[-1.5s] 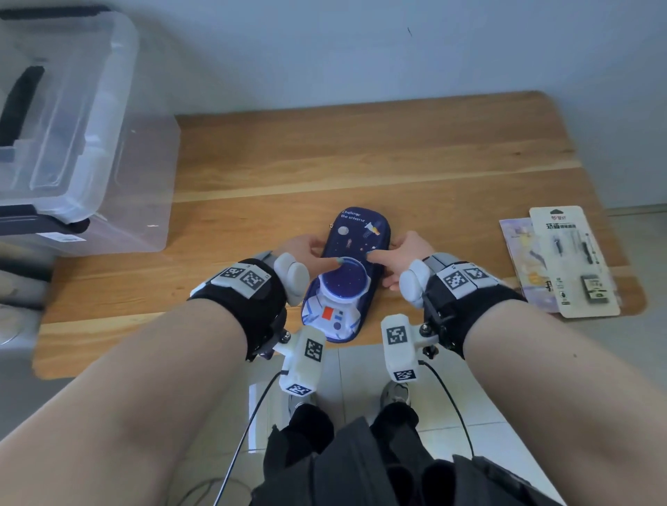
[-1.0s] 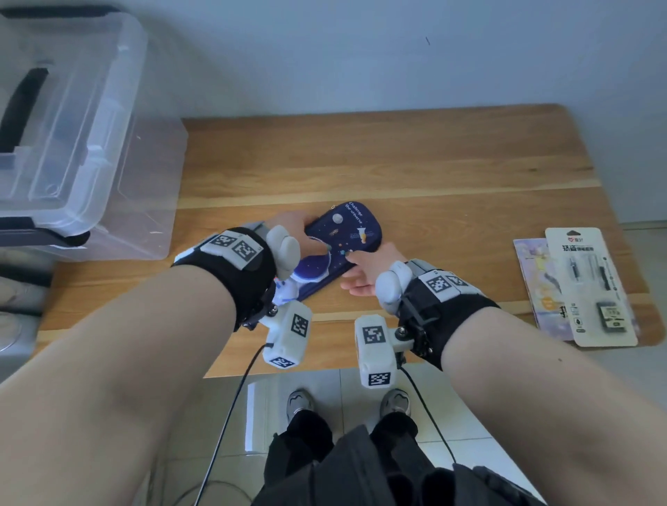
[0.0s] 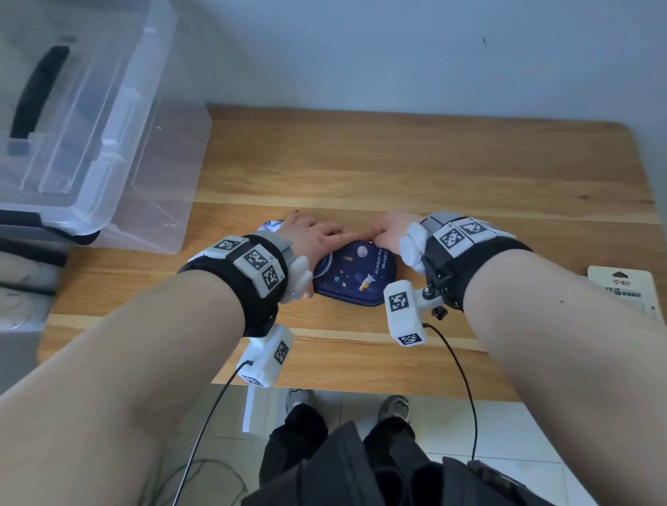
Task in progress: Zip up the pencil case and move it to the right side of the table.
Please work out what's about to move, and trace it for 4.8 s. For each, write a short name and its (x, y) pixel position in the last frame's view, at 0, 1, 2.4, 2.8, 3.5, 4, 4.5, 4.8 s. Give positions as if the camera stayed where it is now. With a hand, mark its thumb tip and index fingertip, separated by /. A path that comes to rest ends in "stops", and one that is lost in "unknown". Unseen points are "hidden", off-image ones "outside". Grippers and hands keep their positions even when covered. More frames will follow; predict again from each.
blue astronaut pencil case: (333, 267) (344, 246) (437, 289) (453, 273) (465, 275) (382, 214) (108, 165) (58, 161)
left hand: (308, 295)/(356, 231) (328, 279)/(356, 214) (416, 275)/(449, 224) (425, 289)/(448, 217) (466, 313)/(491, 243) (388, 259)/(373, 213) (156, 217)/(123, 161) (90, 221)/(101, 129)
right hand: (372, 238)/(374, 241) (407, 273)/(410, 287) (469, 252)/(472, 262) (520, 276)/(521, 287) (569, 281)/(559, 284) (470, 244)/(485, 261) (193, 166)/(230, 172) (88, 213)/(100, 118)

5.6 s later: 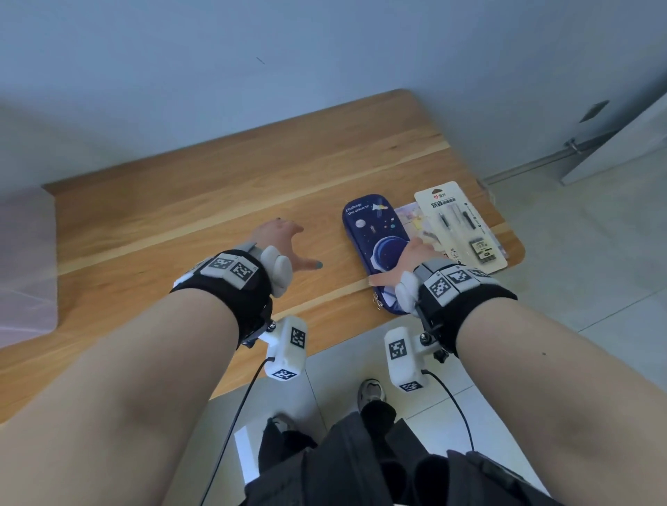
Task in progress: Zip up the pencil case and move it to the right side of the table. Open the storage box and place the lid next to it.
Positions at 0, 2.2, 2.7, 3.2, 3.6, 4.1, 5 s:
blue astronaut pencil case: (384, 250) hidden outside stops
clear plastic storage box: (26, 266) (560, 338) (542, 329) (509, 361) (479, 357) (482, 360) (499, 368)
clear lid with black handle: hidden (541, 273) (533, 285) (490, 309) (471, 316) (473, 318) (490, 329)
right hand: (367, 282)/(414, 250) (565, 338)/(586, 338) (524, 338)/(530, 355) (612, 371)/(609, 368) (556, 334)/(578, 328) (570, 340)/(596, 319) (605, 363)/(605, 369)

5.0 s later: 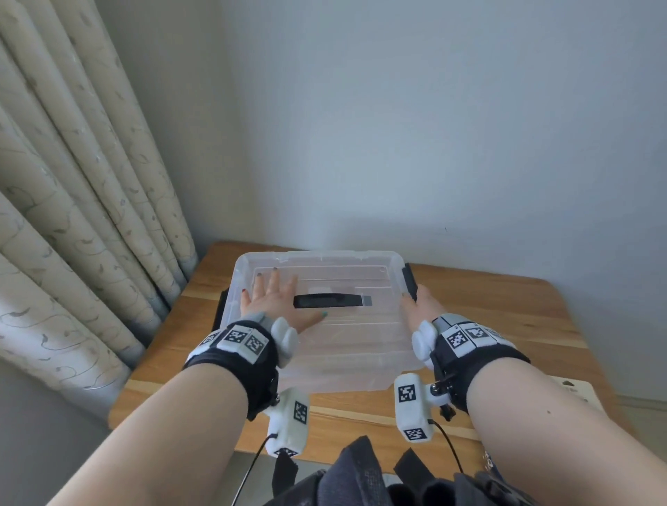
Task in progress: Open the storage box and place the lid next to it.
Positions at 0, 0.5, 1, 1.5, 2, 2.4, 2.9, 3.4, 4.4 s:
clear plastic storage box: (321, 334) (412, 329) (437, 356) stops
clear lid with black handle: (325, 302) (325, 302) (325, 302) (419, 339) (431, 288) (539, 302) (620, 325) (638, 321) (558, 308)
white pen refill package: hidden hidden hidden hidden hidden outside outside outside (588, 399)
left hand: (324, 310)/(295, 272) (404, 311)/(368, 278) (422, 344)/(380, 319) (402, 339)/(377, 331) (399, 264)/(394, 261) (443, 292)/(433, 288) (486, 301)/(464, 280) (510, 295)/(505, 271) (514, 294)/(504, 284)
right hand: (406, 291)/(414, 293) (481, 288)/(481, 316) (478, 316)/(470, 310) (419, 349)/(410, 349) (441, 295)/(430, 292) (531, 314)/(524, 316) (601, 345)/(600, 346) (610, 325)/(609, 326) (621, 372)/(610, 362)

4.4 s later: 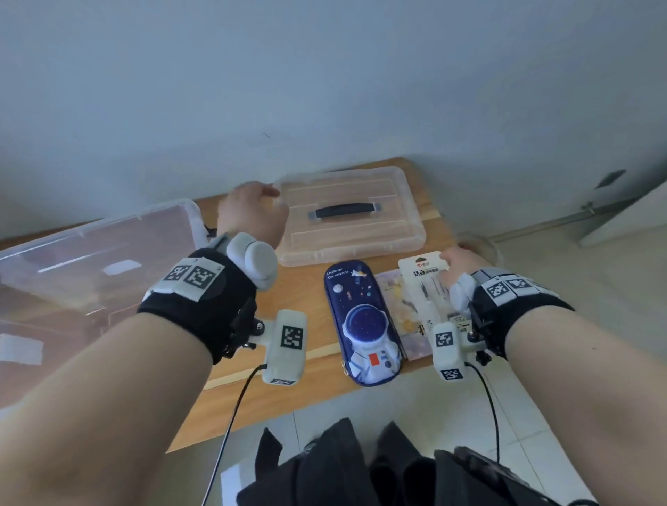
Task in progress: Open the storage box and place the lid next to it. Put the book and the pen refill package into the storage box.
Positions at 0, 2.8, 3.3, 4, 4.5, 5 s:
picture book with cat cover: (404, 313) hidden outside outside outside (7, 249)
white pen refill package: (432, 297) outside outside outside outside outside
left hand: (277, 204)/(280, 191) outside outside outside outside outside

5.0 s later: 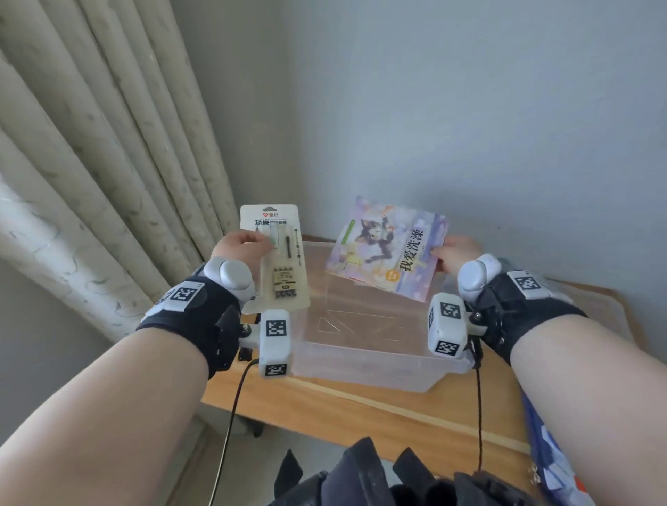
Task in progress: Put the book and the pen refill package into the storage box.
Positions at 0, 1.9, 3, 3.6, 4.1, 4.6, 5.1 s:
picture book with cat cover: (388, 248) (354, 325) (445, 346) stops
white pen refill package: (275, 257) (327, 237) (406, 198) (635, 438) (581, 439) (560, 447) (200, 382)
left hand: (270, 238)/(269, 245) (313, 225)/(308, 219) (391, 195)/(385, 194) (545, 289)/(539, 277) (570, 329)/(553, 326) (585, 336)/(570, 337) (557, 238)/(545, 233)
right hand: (430, 254)/(428, 260) (401, 337)/(395, 325) (428, 251)/(417, 232) (622, 422)/(609, 405) (602, 443)/(579, 417) (580, 438)/(555, 416) (601, 305)/(592, 289)

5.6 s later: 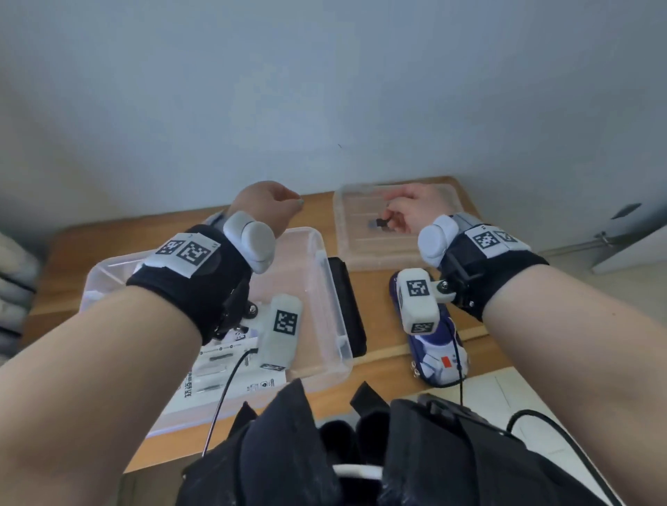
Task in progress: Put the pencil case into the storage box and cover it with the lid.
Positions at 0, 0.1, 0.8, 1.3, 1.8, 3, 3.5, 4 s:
blue astronaut pencil case: (429, 336) (429, 336) (252, 326) (117, 247) (151, 223) (467, 266) (455, 290) (442, 306)
left hand: (298, 196)/(298, 197) (280, 197)/(281, 198) (209, 193)/(215, 197) (208, 174)/(213, 188) (216, 186)/(221, 206) (369, 253)/(370, 247) (385, 263)/(382, 257) (373, 274)/(372, 268)
right hand: (392, 208)/(382, 203) (387, 214)/(378, 210) (308, 281)/(350, 293) (241, 225)/(266, 232) (218, 200)/(247, 218) (455, 275)/(462, 277) (461, 276)/(441, 284) (438, 291)/(449, 289)

